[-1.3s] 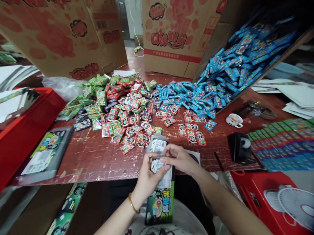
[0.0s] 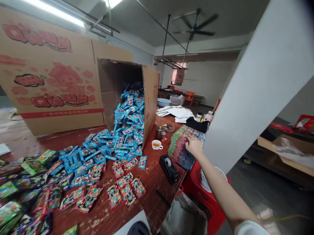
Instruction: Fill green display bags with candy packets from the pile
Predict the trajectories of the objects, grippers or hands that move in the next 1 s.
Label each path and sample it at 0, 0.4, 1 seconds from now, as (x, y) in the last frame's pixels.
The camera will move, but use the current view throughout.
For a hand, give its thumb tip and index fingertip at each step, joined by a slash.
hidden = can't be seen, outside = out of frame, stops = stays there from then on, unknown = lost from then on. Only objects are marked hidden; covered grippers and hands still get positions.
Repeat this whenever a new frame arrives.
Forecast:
right hand: (188, 142)/(186, 136) (184, 171)/(180, 168) (199, 166)/(197, 165)

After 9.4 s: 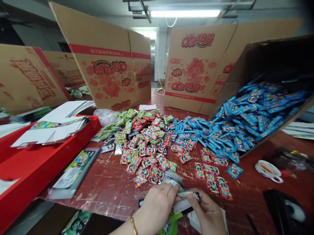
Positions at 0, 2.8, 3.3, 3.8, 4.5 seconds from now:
green display bag: (172, 202) (135, 197) (147, 196) (160, 205) (164, 204)
green candy packet: hidden (168, 162) (188, 160) (187, 172) (183, 187)
left hand: (176, 200)/(181, 190) (138, 181)/(138, 177) (150, 177)/(152, 176) (164, 180)/(165, 186) (164, 187)/(166, 190)
right hand: (189, 197)/(186, 195) (169, 160)/(168, 157) (191, 164)/(186, 161) (189, 172)/(187, 159) (185, 185)/(185, 178)

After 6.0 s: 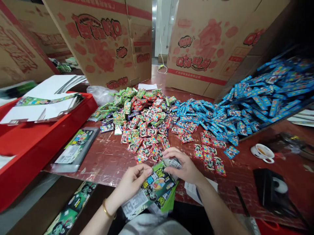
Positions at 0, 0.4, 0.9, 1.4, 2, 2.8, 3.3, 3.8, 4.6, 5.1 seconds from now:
green display bag: (149, 189) (149, 187) (150, 181) (143, 175) (148, 183) (156, 192) (159, 186) (144, 175) (147, 176) (153, 182)
red candy packet: hidden hidden hidden hidden (184, 146) (180, 161) hidden hidden hidden hidden
purple candy packet: hidden hidden hidden hidden hidden hidden hidden (166, 130) (174, 147) (172, 154)
left hand: (152, 170)/(154, 175) (156, 169)/(157, 175) (152, 161)/(152, 166) (142, 156)/(143, 155) (143, 162)/(147, 161) (164, 170)/(168, 172) (160, 164)/(166, 163) (141, 158)/(144, 158) (148, 156)/(150, 156) (158, 163)/(161, 166)
right hand: (166, 169)/(165, 159) (168, 171)/(168, 163) (168, 160)/(168, 161) (174, 143)/(174, 140) (181, 146)/(180, 142) (181, 157)/(176, 152) (167, 169)/(169, 166) (165, 133)/(166, 129) (177, 150)/(171, 141) (172, 145)/(171, 144)

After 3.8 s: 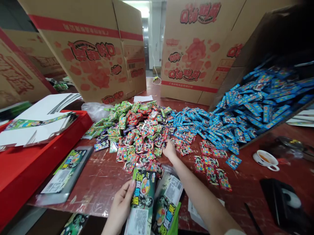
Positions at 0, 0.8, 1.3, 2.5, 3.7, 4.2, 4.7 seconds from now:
green display bag: (141, 202) (144, 203) (152, 212) (152, 205) (143, 191) hidden hidden
purple candy packet: (164, 143) (174, 162) (171, 174) (165, 172) hidden hidden hidden
blue candy packet: hidden hidden hidden hidden hidden (184, 128) (189, 147)
left hand: (137, 182)/(142, 180) (145, 178)/(148, 177) (156, 187)/(159, 189) (156, 183)/(161, 179) (141, 173)/(143, 173) unknown
right hand: (163, 147)/(164, 142) (177, 165)/(170, 155) (170, 163)/(169, 162) (167, 179)/(167, 174) (207, 172)/(205, 172) (184, 137)/(182, 132) (193, 152)/(193, 145)

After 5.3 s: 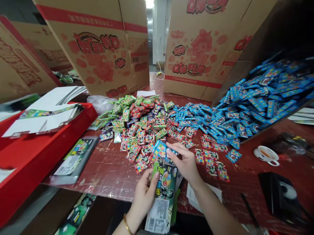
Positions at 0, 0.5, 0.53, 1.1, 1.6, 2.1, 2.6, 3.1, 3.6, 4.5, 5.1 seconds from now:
green display bag: (162, 196) (158, 203) (158, 202) (157, 218) (148, 229) (150, 223) (157, 218) (163, 210) (178, 179) stops
blue candy packet: (164, 151) (180, 177) (179, 177) (157, 178) hidden hidden hidden hidden hidden hidden hidden
white label sheet: (203, 198) (203, 198) (203, 198) (203, 198) (203, 198) (203, 198) (203, 198) (203, 198) (204, 193) (217, 196) (214, 196)
left hand: (159, 173)/(162, 171) (164, 186)/(165, 187) (165, 184)/(165, 185) (154, 190)/(150, 173) (143, 200)/(140, 191) (142, 194)/(138, 187) (153, 184)/(154, 183) (169, 172)/(167, 169) (197, 183)/(205, 171) (216, 185)/(201, 186) (212, 174)/(204, 184)
right hand: (171, 152)/(168, 144) (177, 177)/(172, 170) (176, 176)/(170, 168) (161, 180)/(161, 179) (152, 192)/(153, 183) (151, 189)/(151, 185) (161, 181)/(160, 185) (173, 169)/(171, 171) (208, 202)/(215, 188) (235, 179)/(228, 169) (230, 178)/(229, 182)

